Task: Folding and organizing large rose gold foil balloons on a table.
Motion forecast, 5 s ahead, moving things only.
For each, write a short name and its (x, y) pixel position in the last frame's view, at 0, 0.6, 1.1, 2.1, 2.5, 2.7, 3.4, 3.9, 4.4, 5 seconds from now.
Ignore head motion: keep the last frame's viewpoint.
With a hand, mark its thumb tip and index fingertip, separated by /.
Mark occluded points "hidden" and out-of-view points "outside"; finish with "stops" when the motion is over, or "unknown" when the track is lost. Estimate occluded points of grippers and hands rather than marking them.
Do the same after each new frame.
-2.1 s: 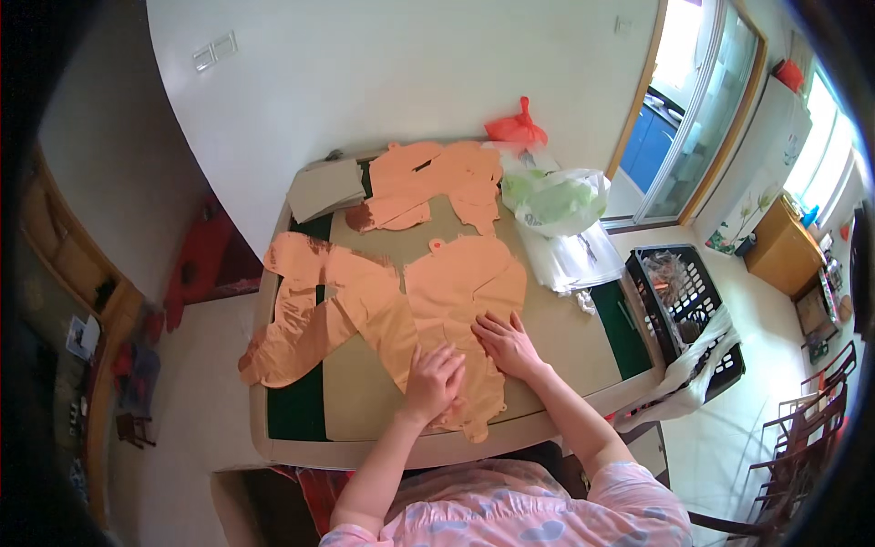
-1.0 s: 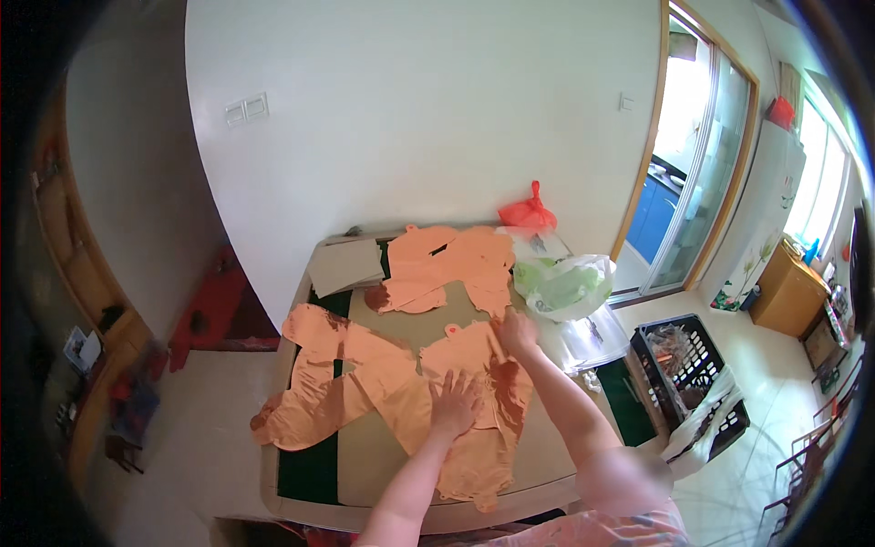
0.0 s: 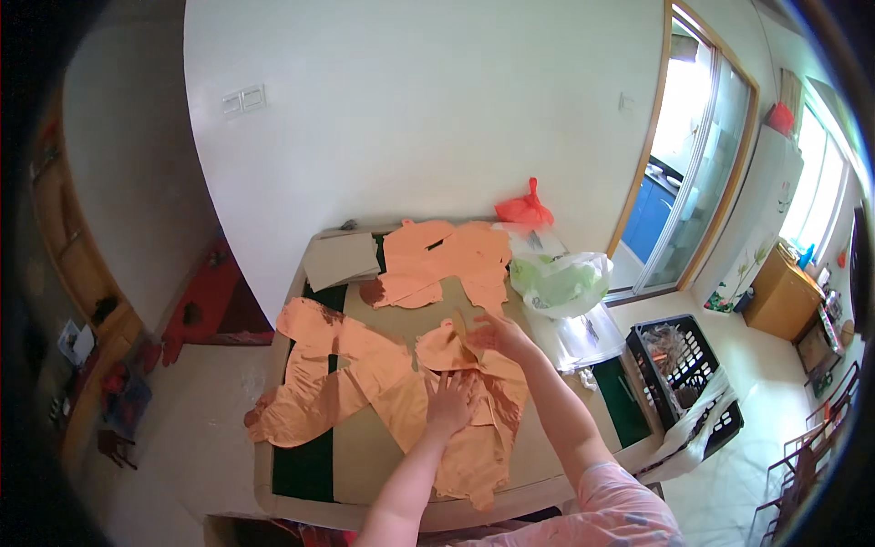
rose gold foil balloon: (468, 402) (468, 406) (461, 401) (459, 405) (458, 404) (453, 406) (454, 405) (453, 406) (455, 404) (442, 407)
left hand: (481, 398)/(474, 374) (474, 395)/(463, 369) (457, 370)/(456, 356) (462, 384)/(458, 362) (466, 380)/(457, 361) (462, 380)/(455, 362) (475, 419)/(468, 398) (471, 418)/(467, 398) (475, 418)/(468, 398) (376, 397)/(361, 393)
right hand: (490, 325)/(489, 331) (475, 384)/(469, 364) (472, 389)/(466, 368) (501, 363)/(495, 362) (477, 398)/(471, 378) (474, 400)/(470, 380) (478, 398)/(472, 379) (530, 457)/(503, 446) (472, 388)/(468, 370) (471, 384)/(468, 366)

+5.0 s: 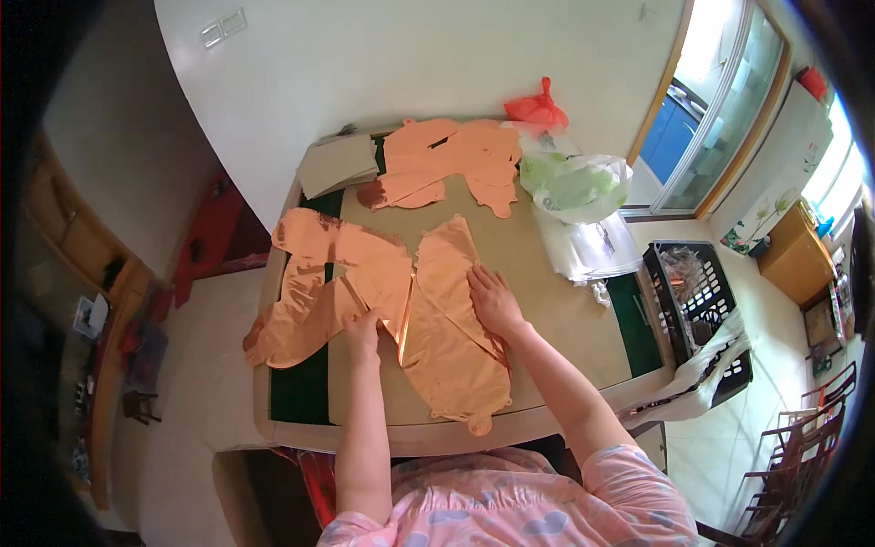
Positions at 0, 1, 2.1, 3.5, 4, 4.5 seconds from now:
rose gold foil balloon: (446, 317) (461, 314) (459, 319) stops
left hand: (376, 307)/(362, 304) (464, 302)/(448, 276) (444, 329)/(435, 302) (461, 410)/(467, 400) (466, 413)/(472, 402) (475, 439)/(480, 428)

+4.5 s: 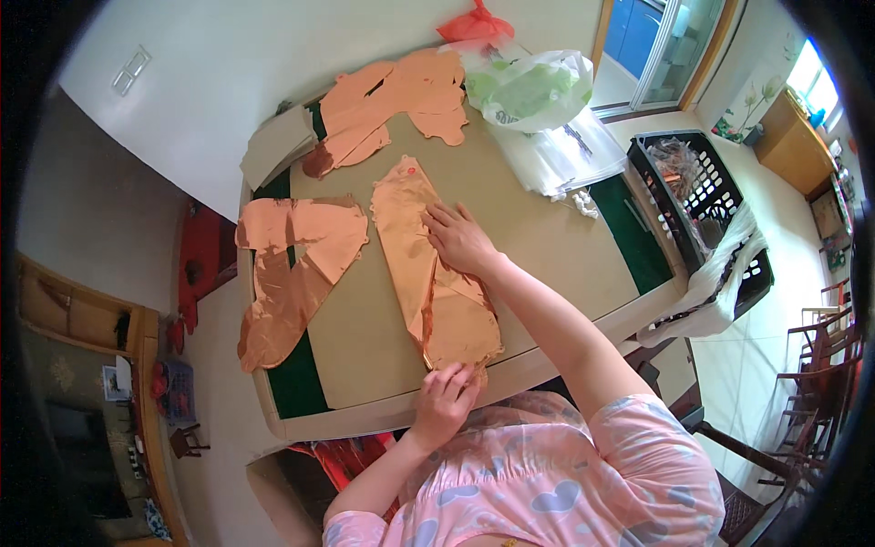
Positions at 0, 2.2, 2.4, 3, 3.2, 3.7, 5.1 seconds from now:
left hand: (475, 394)/(477, 382) (419, 322)/(401, 284) (425, 346)/(403, 298) (423, 362)/(397, 302) (418, 289)/(393, 257) (434, 326)/(408, 286) (436, 270)/(411, 240)
right hand: (430, 235)/(426, 215) (439, 235)/(429, 215) (439, 236)/(429, 216) (438, 234)/(429, 213) (438, 235)/(428, 214) (438, 233)/(430, 212) (494, 299)/(470, 284)

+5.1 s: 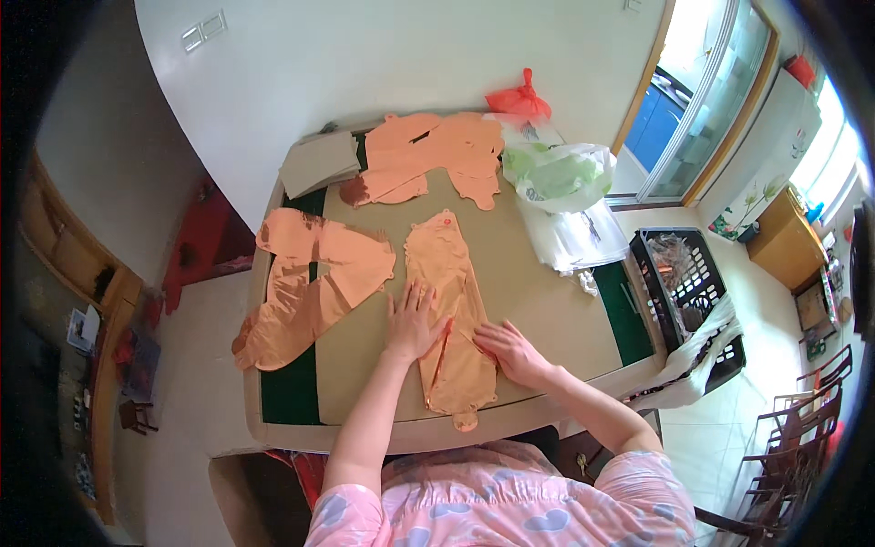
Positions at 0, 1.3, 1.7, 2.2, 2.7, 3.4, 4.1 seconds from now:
right hand: (495, 353)/(477, 336) (637, 536)/(624, 530) (647, 428)/(634, 408) (505, 335)/(478, 320) (494, 371)/(502, 357) (495, 355)/(477, 334) (502, 353)/(478, 335)

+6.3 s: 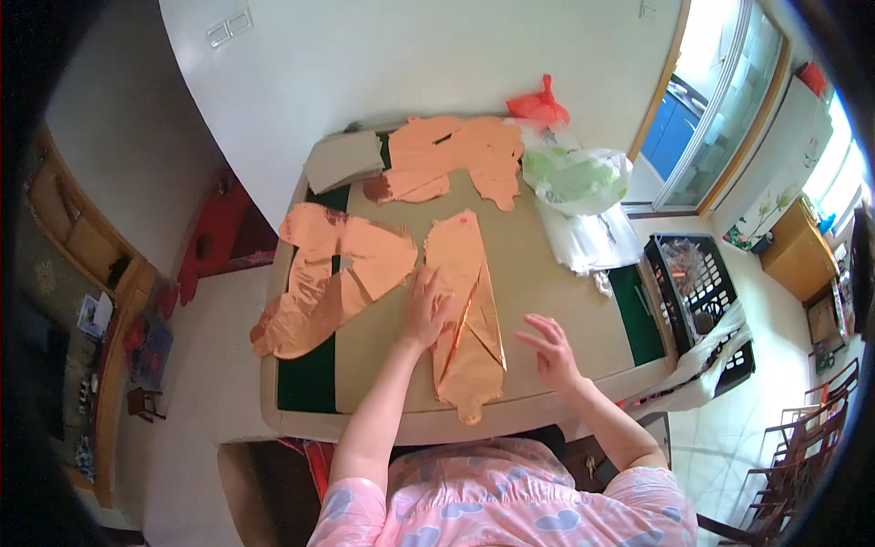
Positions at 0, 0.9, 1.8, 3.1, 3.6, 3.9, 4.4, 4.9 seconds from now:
grey cardboard sheet: hidden (352, 160) (463, 307) (467, 323) stops
left hand: (450, 299)/(438, 270) (335, 196)/(335, 193) (430, 340)/(436, 328) (461, 347)/(457, 322) (458, 349)/(454, 320) (462, 373)/(454, 321) (441, 335)/(442, 307) (460, 291)/(455, 270)
right hand: (543, 352)/(517, 337) (544, 305)/(535, 297) (508, 293)/(516, 275) (498, 327)/(486, 310) stops

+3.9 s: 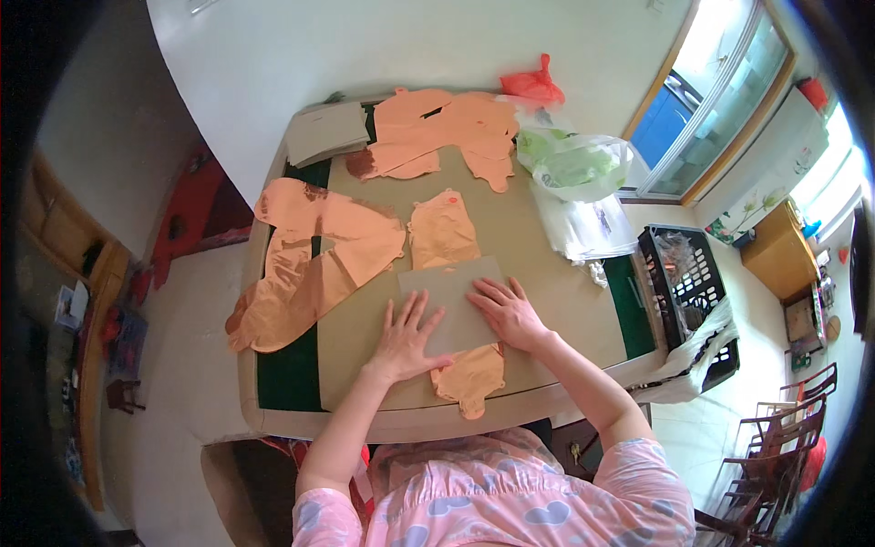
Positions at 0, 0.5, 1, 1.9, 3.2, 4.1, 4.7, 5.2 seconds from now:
rose gold foil balloon: (454, 302) (454, 302) (455, 304) (453, 304) (459, 309) (465, 336) stops
grey cardboard sheet: (453, 306) (454, 308) (455, 308) (452, 308) (462, 307) (470, 322) (459, 323) (462, 321)
left hand: (449, 362)/(440, 307) (427, 323)/(428, 292) (446, 275)/(440, 252) (443, 327)/(441, 292) (443, 327)/(438, 297) (438, 346)/(435, 312) (401, 305)/(399, 286) (445, 323)/(436, 293)
right hand: (484, 314)/(472, 295) (485, 313)/(473, 294) (484, 314)/(471, 295) (485, 312)/(473, 294) (478, 249)/(477, 243) (494, 282)/(483, 274) (460, 317)/(457, 292) (493, 296)/(496, 289)

